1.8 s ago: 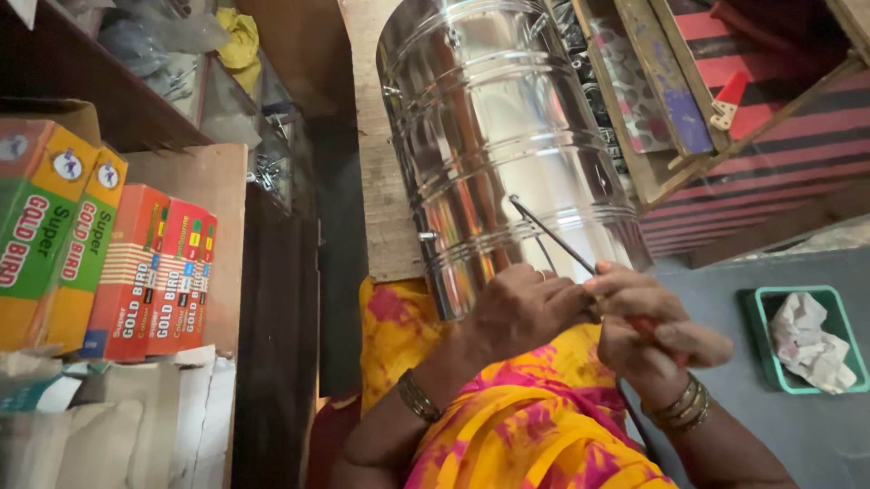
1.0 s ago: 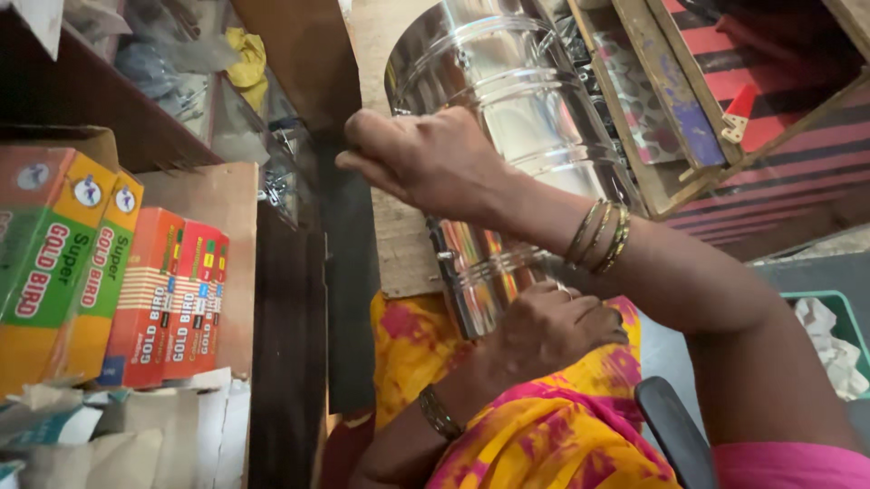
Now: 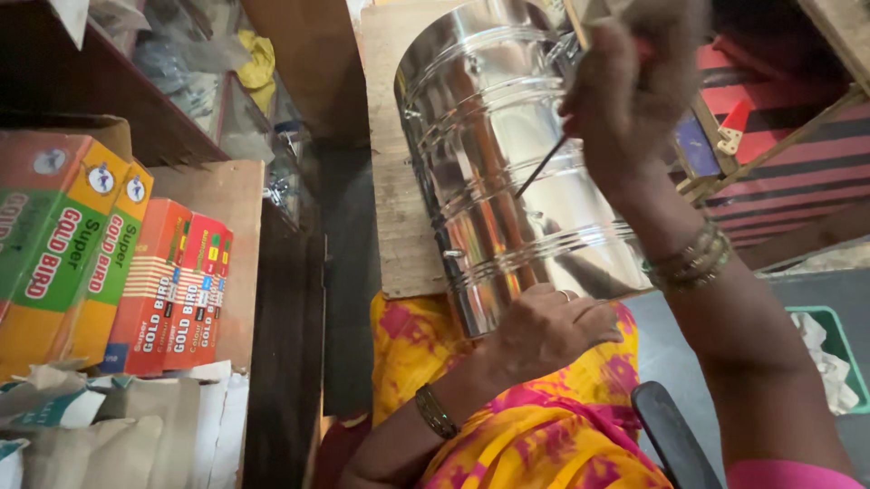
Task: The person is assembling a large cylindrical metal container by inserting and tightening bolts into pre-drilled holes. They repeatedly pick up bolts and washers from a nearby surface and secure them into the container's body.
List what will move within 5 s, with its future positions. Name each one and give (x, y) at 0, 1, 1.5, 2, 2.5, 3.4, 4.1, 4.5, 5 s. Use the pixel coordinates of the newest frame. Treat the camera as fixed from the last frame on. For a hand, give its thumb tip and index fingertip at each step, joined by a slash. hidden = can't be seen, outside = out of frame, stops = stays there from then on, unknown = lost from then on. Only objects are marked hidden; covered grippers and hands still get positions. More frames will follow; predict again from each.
large shiny steel cylinder: (514, 166) (521, 160) (524, 160) (531, 175) (528, 159) (505, 155) (542, 150) (516, 162) (501, 165)
red-handled screwdriver: (571, 132) (604, 140) (617, 123) (588, 148) hidden hidden hidden (572, 195) hidden
left hand: (620, 342)/(591, 323) (620, 344)/(594, 326) (608, 342)/(595, 317) (617, 339)/(591, 322) (618, 337)/(595, 327) (631, 345)/(611, 329) (580, 307)/(588, 286) (622, 316)/(609, 302) (619, 301)/(601, 294)
right hand: (609, 25)/(614, 30) (634, 42)/(645, 57) (683, 15)/(669, 34) (604, 42)/(610, 34) (372, 202)/(379, 181) (498, 172)/(512, 151) (528, 294)/(533, 276) (556, 182)/(560, 166) (460, 56)/(464, 47)

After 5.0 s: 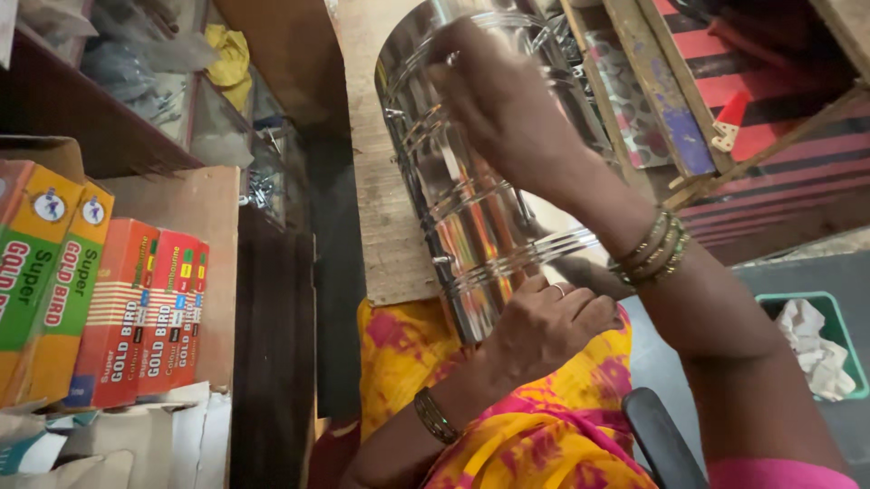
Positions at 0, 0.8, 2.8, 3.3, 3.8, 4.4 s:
large shiny steel cylinder: (487, 177) (520, 181) (528, 173) stops
steel bolt: hidden hidden (515, 247) (534, 216) (523, 210) (523, 212)
left hand: (615, 319)/(596, 312) (599, 302)/(590, 298) (503, 248)/(499, 245) (541, 209)/(520, 208) (541, 218)/(525, 191) (397, 362)/(431, 357)
right hand: (435, 67)/(440, 54) (418, 108)/(419, 60) unknown

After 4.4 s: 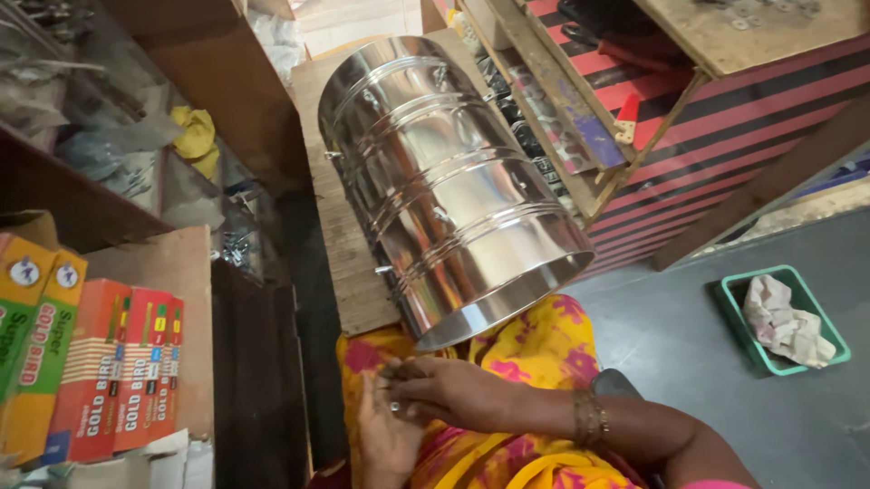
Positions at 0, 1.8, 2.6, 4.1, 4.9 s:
left hand: (364, 375)/(393, 363) (463, 218)/(452, 211) (465, 220)/(449, 217) stops

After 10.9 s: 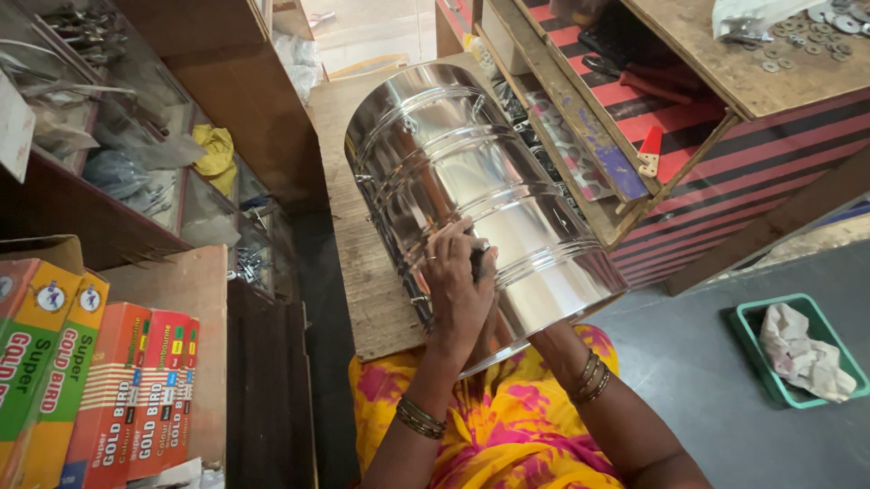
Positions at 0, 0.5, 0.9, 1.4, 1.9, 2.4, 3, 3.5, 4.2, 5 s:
steel bolt: (481, 244) (486, 244) (488, 243) (491, 240) (491, 245) (493, 245) (492, 241) (490, 238) (492, 246) (394, 293)
left hand: (492, 252)/(480, 243) (492, 252)/(480, 244) (495, 254)/(482, 246) (494, 250)/(481, 240) (494, 254)/(480, 246) (495, 253)/(482, 244) (492, 249)/(483, 239) (486, 247)/(476, 230) (479, 257)/(470, 239) (451, 292)/(420, 251)
right hand: (497, 254)/(482, 238) (501, 255)/(487, 240) (504, 254)/(489, 238) (508, 254)/(493, 238) (510, 252)/(496, 235) (510, 252)/(495, 235) (508, 254)/(493, 236) (506, 258)/(490, 241) (506, 263)/(491, 246) (625, 281)/(634, 263)

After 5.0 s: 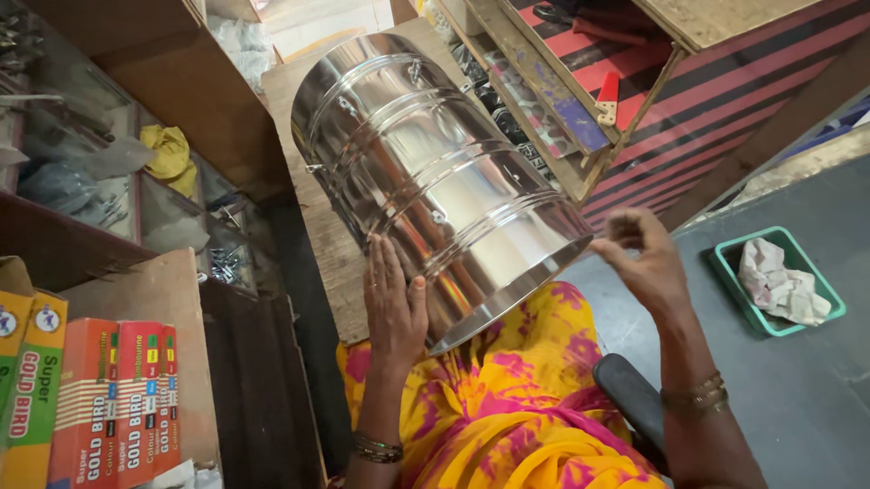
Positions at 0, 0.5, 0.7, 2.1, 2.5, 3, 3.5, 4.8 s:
large shiny steel cylinder: (428, 187) (422, 197) (400, 200) (412, 200) (415, 204) (412, 201) stops
steel bolt: hidden hidden hidden hidden hidden hidden (476, 173) (415, 236)
left hand: (418, 275)/(383, 238) (380, 293)/(353, 255) (344, 312)/(352, 284) (482, 287)/(432, 226) (480, 290)/(432, 232) (482, 289)/(433, 230) (455, 266)/(419, 214) (415, 243)/(411, 237)
right hand: (592, 244)/(600, 225) (566, 244)/(552, 204) (530, 246)/(510, 221) (704, 39)/(702, 30) outside outside (500, 182)/(489, 168) (438, 228)/(428, 212)

